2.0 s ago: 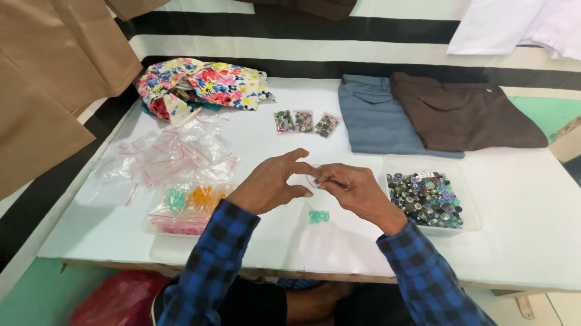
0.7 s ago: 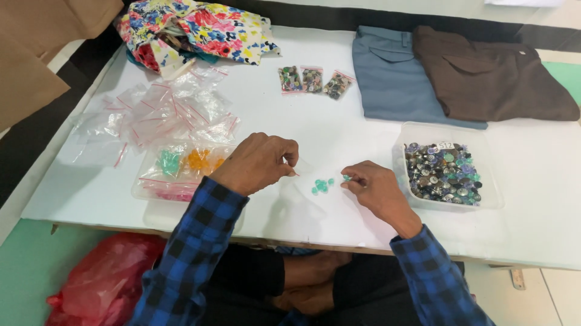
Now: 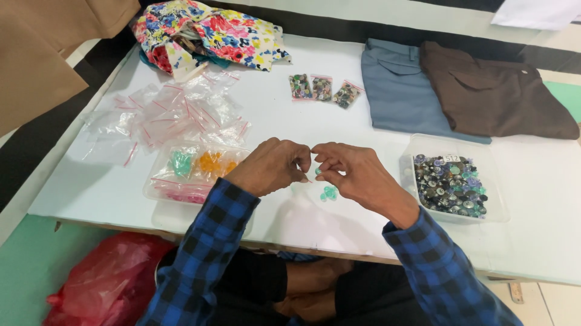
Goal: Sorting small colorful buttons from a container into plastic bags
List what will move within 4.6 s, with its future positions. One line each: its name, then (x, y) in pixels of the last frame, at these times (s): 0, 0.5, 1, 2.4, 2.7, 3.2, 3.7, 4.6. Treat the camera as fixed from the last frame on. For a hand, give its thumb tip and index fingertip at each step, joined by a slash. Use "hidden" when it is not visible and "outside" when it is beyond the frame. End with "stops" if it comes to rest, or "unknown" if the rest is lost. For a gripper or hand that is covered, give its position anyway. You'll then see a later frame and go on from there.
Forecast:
small clear zip bag: (306, 186) (291, 185) (301, 185) (295, 181) (298, 181) (295, 179) (292, 180) (316, 167)
pinch of teal buttons: (319, 171) (286, 190) (297, 191) hidden hidden hidden hidden hidden
pinch of teal buttons: (333, 191) (338, 190) (346, 189) hidden hidden hidden hidden hidden
pinch of teal buttons: (329, 192) (329, 192) (329, 192) (334, 189) (333, 166) hidden hidden hidden
teal button: (323, 197) (323, 197) (323, 197) (323, 197) (323, 197) (323, 197) (329, 172) hidden
left hand: (302, 174)/(302, 176) (289, 176)/(290, 169) (299, 176)/(301, 169) (295, 175)/(295, 167) (298, 175)/(298, 167) (292, 171)/(291, 164) (288, 173)/(290, 169) (322, 142)/(315, 138)
right hand: (323, 176)/(313, 155) (341, 196)/(340, 183) (349, 189)/(340, 184) (336, 188)/(330, 186) (334, 172)/(331, 161) (322, 162)/(319, 149) (330, 175)/(328, 166) (323, 157)/(323, 129)

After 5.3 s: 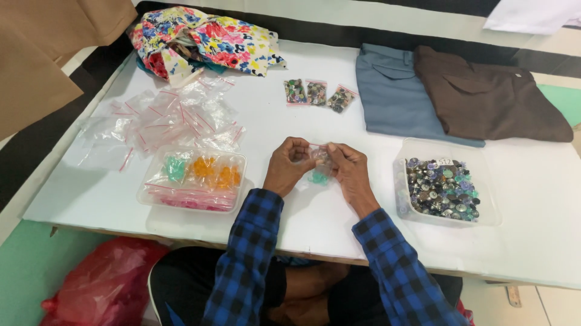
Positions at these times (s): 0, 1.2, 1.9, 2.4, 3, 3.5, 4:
small clear zip bag: (318, 165) (317, 165) (188, 175) (190, 172) hidden hidden (193, 168)
left hand: (319, 161)/(308, 147) (291, 173)/(286, 173) (174, 197)/(150, 187) (189, 196)/(179, 185) (192, 197)/(186, 190) (199, 203)/(179, 175) (381, 194)/(389, 187)
right hand: (327, 145)/(322, 148) (315, 173)/(316, 157) (166, 165)/(170, 159) (192, 190)/(181, 167) (196, 191)/(183, 168) (198, 179)/(189, 152) (412, 160)/(402, 159)

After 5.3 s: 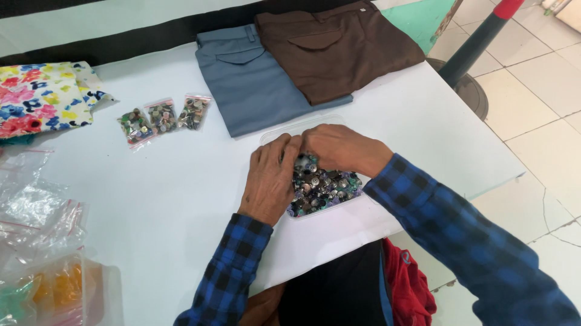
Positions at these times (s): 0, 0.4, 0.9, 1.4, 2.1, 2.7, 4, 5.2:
left hand: (283, 170)/(301, 138) (293, 159)/(297, 145) (312, 167)/(299, 140) (296, 165)/(296, 162) (291, 158)/(291, 156) (293, 162)/(298, 161) (303, 165)/(304, 158) (303, 166)/(301, 158)
right hand: (322, 155)/(318, 159) (329, 170)/(330, 174) (309, 151)/(299, 149) (318, 155)/(305, 152) (325, 167)/(318, 167) (322, 164)/(321, 163) (308, 167)/(303, 162) (314, 161)/(309, 155)

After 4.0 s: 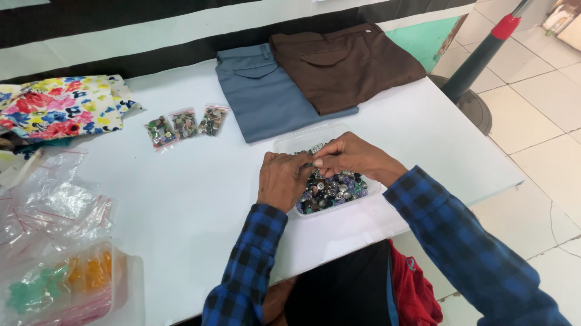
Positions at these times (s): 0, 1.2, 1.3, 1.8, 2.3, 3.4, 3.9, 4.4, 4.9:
small bunch of teal buttons: (308, 165) (309, 165) (310, 163) (258, 174) (222, 212) (219, 216) (218, 220) stops
left hand: (312, 167)/(313, 161) (312, 168)/(310, 161) (311, 167)/(310, 159) (256, 181)/(252, 178) (209, 220)/(211, 216) (214, 223)/(206, 206) (207, 220)/(199, 203) (288, 171)/(295, 162) (279, 154)/(284, 144)
right hand: (317, 168)/(312, 164) (322, 162)/(318, 157) (324, 159)/(318, 155) (260, 174)/(254, 170) (213, 220)/(206, 212) (217, 221)/(208, 208) (209, 229)/(203, 215) (309, 163)/(304, 166) (310, 166)/(303, 172)

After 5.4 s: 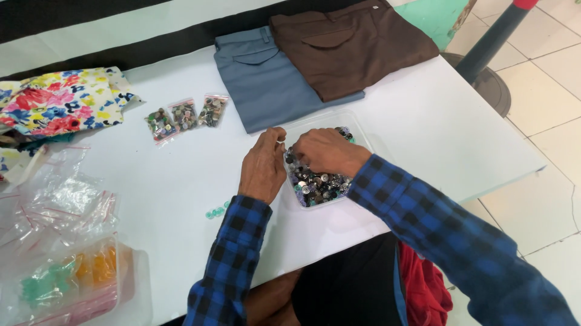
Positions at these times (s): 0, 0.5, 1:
left hand: (279, 147)/(283, 135) (299, 157)/(300, 139) (289, 144)/(289, 136)
right hand: (306, 160)/(310, 163) (304, 151)/(302, 151) (299, 186)/(296, 185)

